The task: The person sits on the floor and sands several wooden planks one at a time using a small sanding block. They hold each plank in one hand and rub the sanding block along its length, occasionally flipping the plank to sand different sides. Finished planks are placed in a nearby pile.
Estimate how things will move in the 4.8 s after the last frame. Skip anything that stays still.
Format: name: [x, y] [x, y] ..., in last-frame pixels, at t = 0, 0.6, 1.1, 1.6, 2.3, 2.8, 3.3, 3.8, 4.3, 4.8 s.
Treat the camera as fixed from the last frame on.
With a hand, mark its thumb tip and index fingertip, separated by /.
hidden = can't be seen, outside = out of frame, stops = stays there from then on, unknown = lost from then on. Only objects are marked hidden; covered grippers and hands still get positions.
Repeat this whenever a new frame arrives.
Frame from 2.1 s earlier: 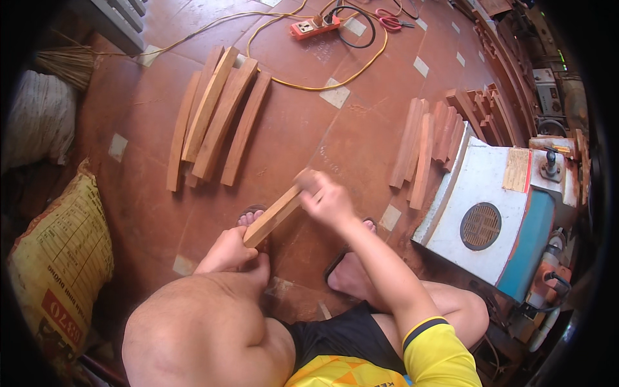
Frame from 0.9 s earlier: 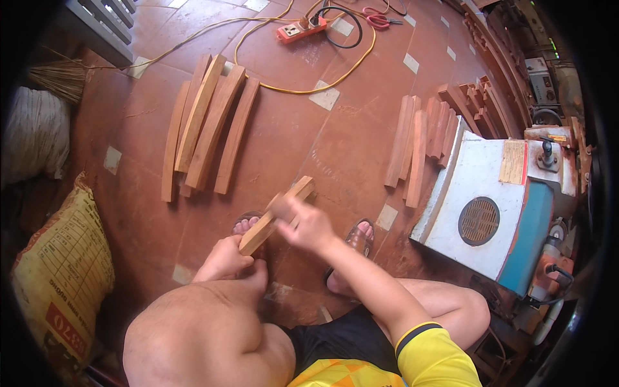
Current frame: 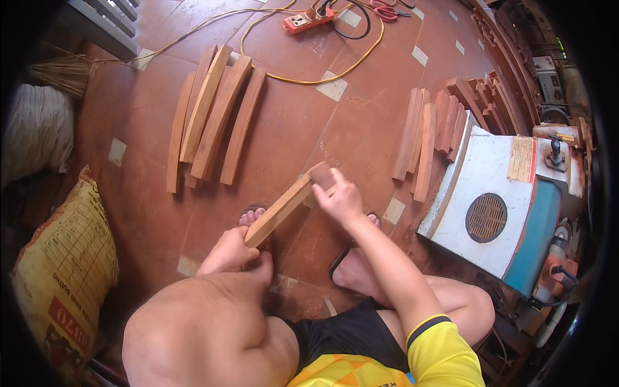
small brown sanding block: [322, 175] [294, 193] [284, 210] [325, 168] [279, 212] [310, 175] [320, 168] [313, 179] [290, 220] [277, 219]
left hand: [255, 252]/[253, 238] [254, 250]/[252, 237] [254, 252]/[253, 239] [257, 251]/[255, 237] [256, 252]/[255, 241] [259, 250]/[258, 240] [260, 251]/[258, 241] [260, 252]/[262, 244] [262, 255]/[265, 249] [250, 243]/[248, 229]
right hand: [310, 191]/[324, 173] [294, 209]/[303, 185] [291, 214]/[300, 188] [309, 185]/[325, 166] [280, 226]/[288, 197] [301, 194]/[313, 174] [306, 183]/[321, 169] [307, 194]/[320, 172] [291, 234]/[295, 203] [279, 229]/[284, 197]

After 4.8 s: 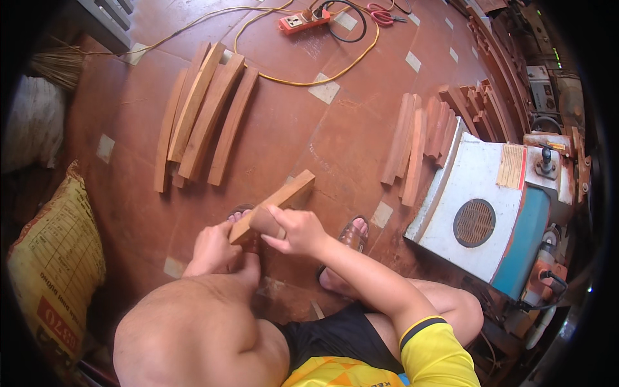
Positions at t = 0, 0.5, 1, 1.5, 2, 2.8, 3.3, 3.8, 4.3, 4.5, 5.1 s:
wooden plank: [273, 204] [267, 200] [267, 199] [268, 199] [271, 197] [271, 197] [255, 191] [239, 174] [250, 182] [261, 194] [262, 194]
small brown sanding block: [265, 221] [292, 180] [302, 179] [270, 210] [317, 168] [322, 171] [323, 159] [321, 161] [310, 165] [305, 156] [293, 162]
left hand: [237, 245]/[235, 230] [231, 241]/[223, 229] [231, 237]/[225, 226] [231, 240]/[223, 229] [230, 238]/[223, 228] [229, 236]/[224, 227] [234, 241]/[224, 227] [233, 231]/[223, 216] [232, 238]/[223, 221] [233, 244]/[226, 229] [231, 242]/[223, 228]
right hand: [267, 231]/[273, 199] [283, 201]/[296, 177] [294, 194]/[310, 176] [271, 218]/[281, 194] [298, 183]/[314, 168] [313, 181]/[329, 172] [314, 168]/[328, 153] [311, 173]/[327, 157] [301, 178]/[317, 157] [296, 169]/[314, 148] [283, 181]/[298, 154]

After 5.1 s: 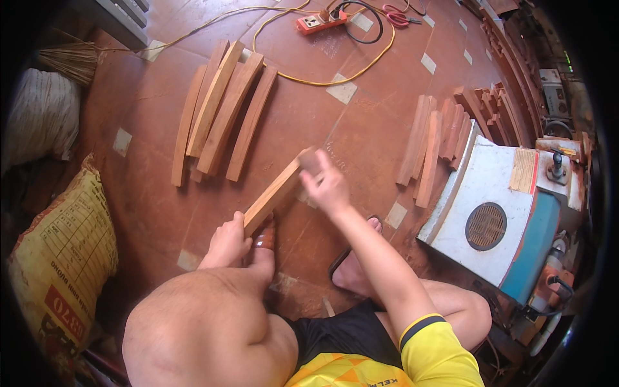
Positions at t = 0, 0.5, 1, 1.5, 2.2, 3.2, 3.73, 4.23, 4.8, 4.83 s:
small brown sanding block: [309, 161] [266, 208] [273, 205] [294, 174] [263, 211] [307, 159] [283, 187] [274, 212] [305, 171] [293, 178]
left hand: [246, 237]/[238, 223] [247, 239]/[239, 225] [248, 241]/[241, 227] [248, 242]/[241, 227] [248, 243]/[244, 224] [252, 245]/[249, 225] [253, 248]/[251, 228] [251, 247]/[246, 230] [248, 245]/[242, 229] [247, 244]/[242, 227]
right hand: [299, 178]/[315, 153] [271, 215]/[274, 183] [277, 214]/[279, 182] [288, 191]/[298, 162] [270, 220]/[271, 188] [293, 178]/[306, 152] [284, 205]/[289, 176] [279, 220]/[281, 189] [301, 187]/[312, 163] [292, 199]/[301, 171]

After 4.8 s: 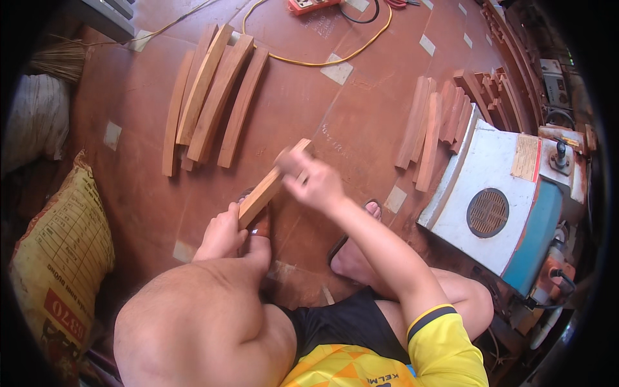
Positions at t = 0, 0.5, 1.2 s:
small brown sanding block: [288, 163] [260, 202] [298, 148]
right hand: [287, 184]/[296, 155] [271, 212]/[269, 180] [290, 167]/[303, 141]

